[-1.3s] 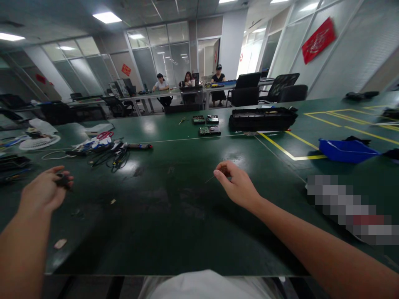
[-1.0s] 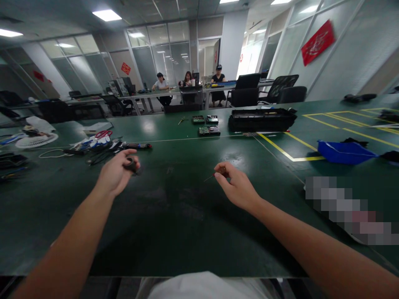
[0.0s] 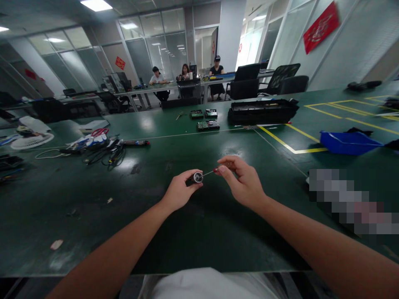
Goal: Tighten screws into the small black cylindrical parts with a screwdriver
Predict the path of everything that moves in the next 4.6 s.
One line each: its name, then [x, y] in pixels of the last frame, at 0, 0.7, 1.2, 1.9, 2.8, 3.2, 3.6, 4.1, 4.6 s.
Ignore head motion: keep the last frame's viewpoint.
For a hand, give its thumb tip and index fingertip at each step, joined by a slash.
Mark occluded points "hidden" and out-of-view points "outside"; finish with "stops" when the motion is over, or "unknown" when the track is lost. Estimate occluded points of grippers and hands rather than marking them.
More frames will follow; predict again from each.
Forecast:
right hand: [220, 168]/[218, 163] [216, 166]/[226, 174] [215, 172]/[213, 169] [216, 172]/[208, 166] [214, 169]/[215, 170] [224, 155]/[223, 162] [218, 162]/[217, 167] stops

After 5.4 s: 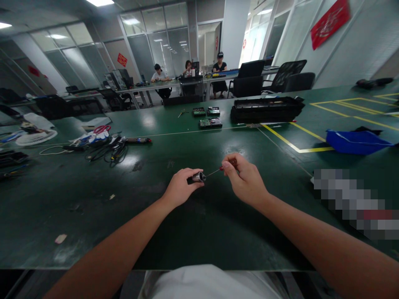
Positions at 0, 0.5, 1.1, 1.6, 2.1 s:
black cylindrical part with silver rim: [197, 178] [192, 170] [195, 179] [201, 175] [204, 177]
left hand: [202, 184]/[204, 170] [198, 174]/[197, 165] [208, 180]/[202, 181] [211, 179]/[204, 179] [211, 183]/[209, 181]

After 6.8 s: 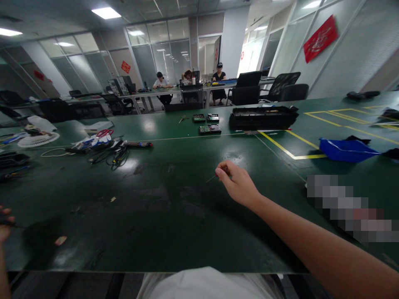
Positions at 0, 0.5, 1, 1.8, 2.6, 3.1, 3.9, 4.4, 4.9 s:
small red-handled screwdriver: [215, 175] [215, 176] [214, 176] [220, 176] [214, 176] [215, 176] [215, 176] [213, 174] [219, 168]
right hand: [217, 169]/[217, 172] [217, 170]/[217, 173] [215, 172]/[215, 173] [222, 168]/[221, 170] [215, 170]/[225, 180] [218, 170]/[216, 175] [218, 173]/[212, 162] [217, 173]/[217, 172] [227, 158]/[225, 163]

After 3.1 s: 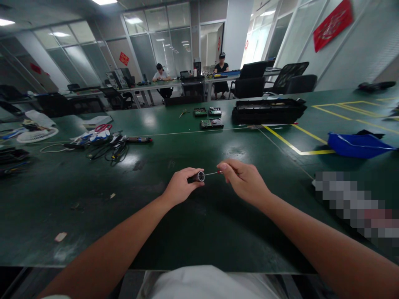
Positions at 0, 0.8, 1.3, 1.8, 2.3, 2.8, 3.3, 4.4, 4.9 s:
small red-handled screwdriver: [217, 172] [216, 173] [214, 171] [221, 164] [218, 169] [216, 169] [219, 170] [223, 169] [222, 169]
black cylindrical part with silver rim: [197, 177] [196, 177] [195, 175] [195, 173] [196, 174] [197, 176] [198, 177] [190, 166] [189, 170]
left hand: [203, 183]/[205, 170] [202, 183]/[204, 171] [201, 182]/[203, 169] [202, 179]/[202, 166] [201, 181]/[203, 168] [202, 181]/[203, 168] [203, 184]/[205, 171] [196, 169]/[196, 160] [200, 174]/[196, 173]
right hand: [219, 166]/[217, 171] [220, 169]/[213, 158] [219, 169]/[219, 169] [229, 153]/[227, 159] [223, 160]/[221, 164] [222, 163]/[219, 166] [225, 165]/[222, 167] [227, 161]/[225, 165] [227, 161]/[224, 165]

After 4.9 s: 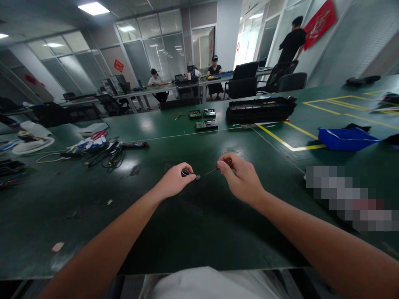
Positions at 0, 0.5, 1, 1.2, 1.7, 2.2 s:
black cylindrical part with silver rim: [185, 173] [193, 176] [194, 176] [194, 175] [196, 177] hidden
left hand: [195, 176]/[192, 175] [200, 181]/[199, 177] [202, 180]/[201, 174] [202, 179]/[201, 178] [202, 180]/[201, 179] [190, 167]/[190, 168]

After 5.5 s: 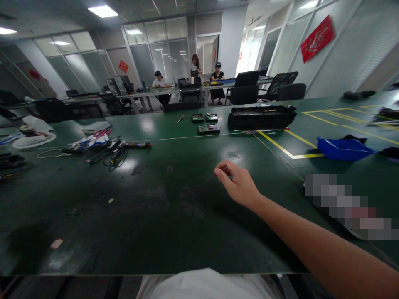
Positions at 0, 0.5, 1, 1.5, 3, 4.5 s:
black cylindrical part with silver rim: hidden hidden [99, 168] [194, 168] [197, 180] [195, 179]

